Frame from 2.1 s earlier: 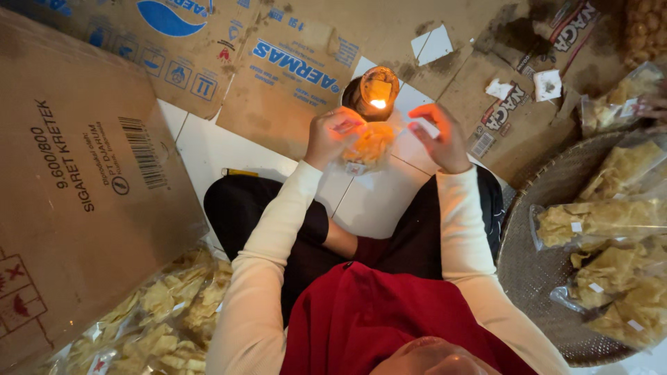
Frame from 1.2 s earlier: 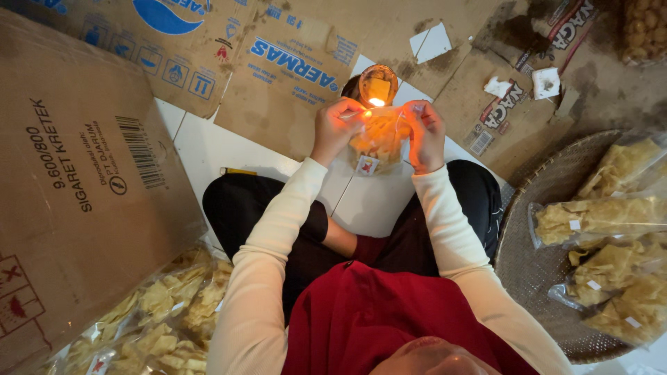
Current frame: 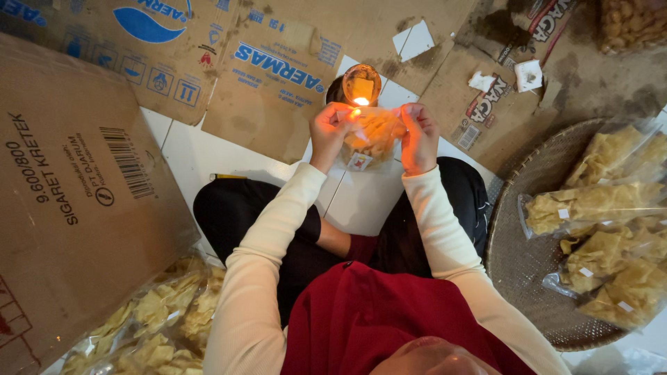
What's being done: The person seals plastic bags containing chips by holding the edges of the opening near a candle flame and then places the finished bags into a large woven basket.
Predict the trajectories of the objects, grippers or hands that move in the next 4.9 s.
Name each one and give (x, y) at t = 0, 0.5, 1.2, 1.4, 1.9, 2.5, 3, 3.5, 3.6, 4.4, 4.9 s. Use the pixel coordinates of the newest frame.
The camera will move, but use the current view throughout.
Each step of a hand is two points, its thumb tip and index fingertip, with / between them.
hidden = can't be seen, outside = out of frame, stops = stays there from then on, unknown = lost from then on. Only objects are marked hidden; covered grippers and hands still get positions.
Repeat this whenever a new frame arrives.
clear plastic bag of chips: (372, 135) (373, 134) (375, 135) (376, 137) (377, 141) (378, 147) (380, 198) (383, 230) (403, 231) outside outside
left hand: (354, 116)/(351, 115) (356, 113)/(351, 112) (355, 114)/(352, 112) (357, 117)/(351, 114) (358, 115)/(356, 114) (367, 124)/(365, 121) (367, 174)/(364, 171) (365, 192)/(366, 189) (363, 190)/(363, 184) (362, 196)/(357, 186) (364, 197)/(360, 190)
right hand: (408, 109)/(405, 111) (413, 110)/(410, 113) (417, 116)/(416, 116) (420, 119)/(419, 120) (422, 128)/(421, 129) (399, 133)/(414, 119) (405, 189)/(411, 186) (413, 244)/(417, 251) (443, 240)/(439, 243) outside (661, 250)/(666, 255)

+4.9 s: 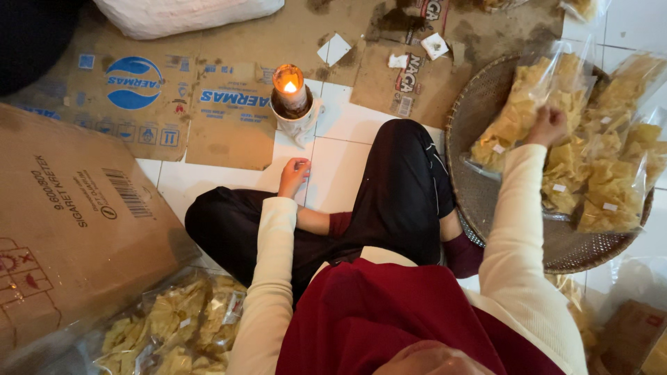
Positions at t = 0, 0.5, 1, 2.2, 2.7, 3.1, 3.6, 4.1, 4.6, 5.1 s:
clear plastic bag of chips: (513, 125) (436, 97) (351, 137) (335, 156) (337, 173) (339, 178) (345, 173) (348, 175) (350, 181) (349, 182)
left hand: (310, 161)/(308, 159) (328, 169)/(324, 156) (308, 152)/(314, 149) (327, 174)/(312, 151) (325, 172)/(317, 159) (326, 173)/(321, 159) (329, 178)/(325, 161) (331, 186)/(328, 157) (334, 185)/(332, 163) (333, 178)/(330, 161)
right hand: (545, 99)/(550, 100) (472, 86)/(475, 84) (373, 113)/(346, 109) (330, 172)/(321, 145) (325, 151)/(320, 141) (326, 158)/(329, 150) (334, 150)/(338, 144) (343, 154)/(342, 148) (336, 163)/(337, 158) (349, 166)/(355, 164)

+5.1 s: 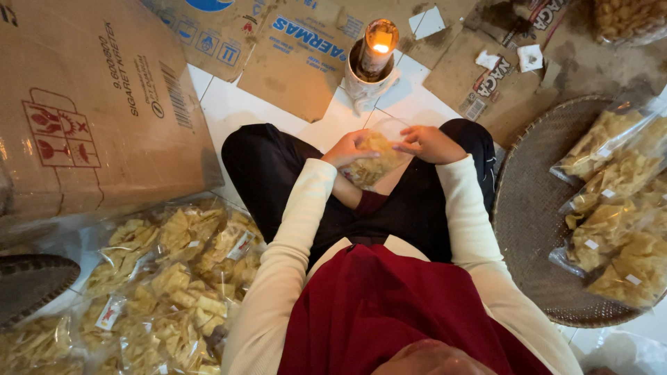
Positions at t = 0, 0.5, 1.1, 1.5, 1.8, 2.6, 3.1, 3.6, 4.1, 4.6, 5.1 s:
left hand: (378, 155)/(381, 136) (377, 147)/(377, 136) (371, 135)/(371, 128) (364, 124)/(361, 124) (359, 120)/(358, 121) (364, 126)/(351, 129) (349, 117)/(352, 125) (353, 124)/(358, 127) (356, 128)/(363, 125) (357, 131)/(359, 124) (375, 132)/(371, 128)
right hand: (399, 150)/(405, 149) (397, 139)/(400, 139) (383, 132)/(387, 114) (386, 126)/(381, 127) (393, 121)/(382, 124) (383, 131)/(379, 122) (395, 123)/(384, 124) (407, 119)/(398, 122) (411, 125)/(407, 120) (413, 133)/(409, 131) (409, 138)/(404, 140)

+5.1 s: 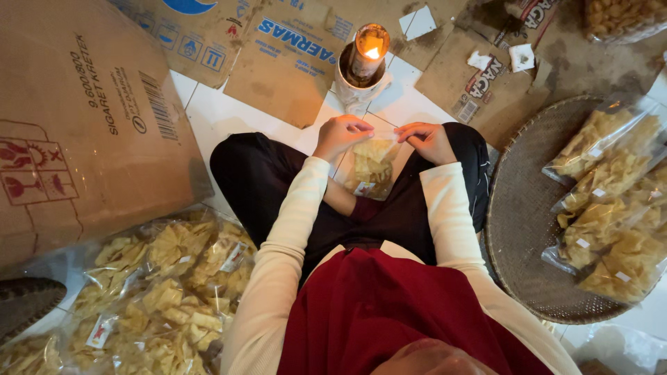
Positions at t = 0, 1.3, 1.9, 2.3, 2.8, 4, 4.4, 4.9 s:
clear plastic bag of chips: (372, 165) (362, 154) (346, 129) (341, 82) (343, 73) stops
left hand: (372, 134)/(368, 130) (365, 121)/(363, 121) (348, 95)/(344, 94) (342, 51)/(338, 49) (342, 41)/(340, 43) (337, 45)/(336, 47) (333, 48)/(333, 49) (329, 48)/(328, 48)
right hand: (406, 138)/(402, 140) (373, 122)/(373, 122) (361, 95)/(362, 95) (363, 51)/(368, 52) (366, 42)/(368, 42) (370, 41)/(369, 40) (366, 41)/(369, 41) (363, 40)/(365, 39)

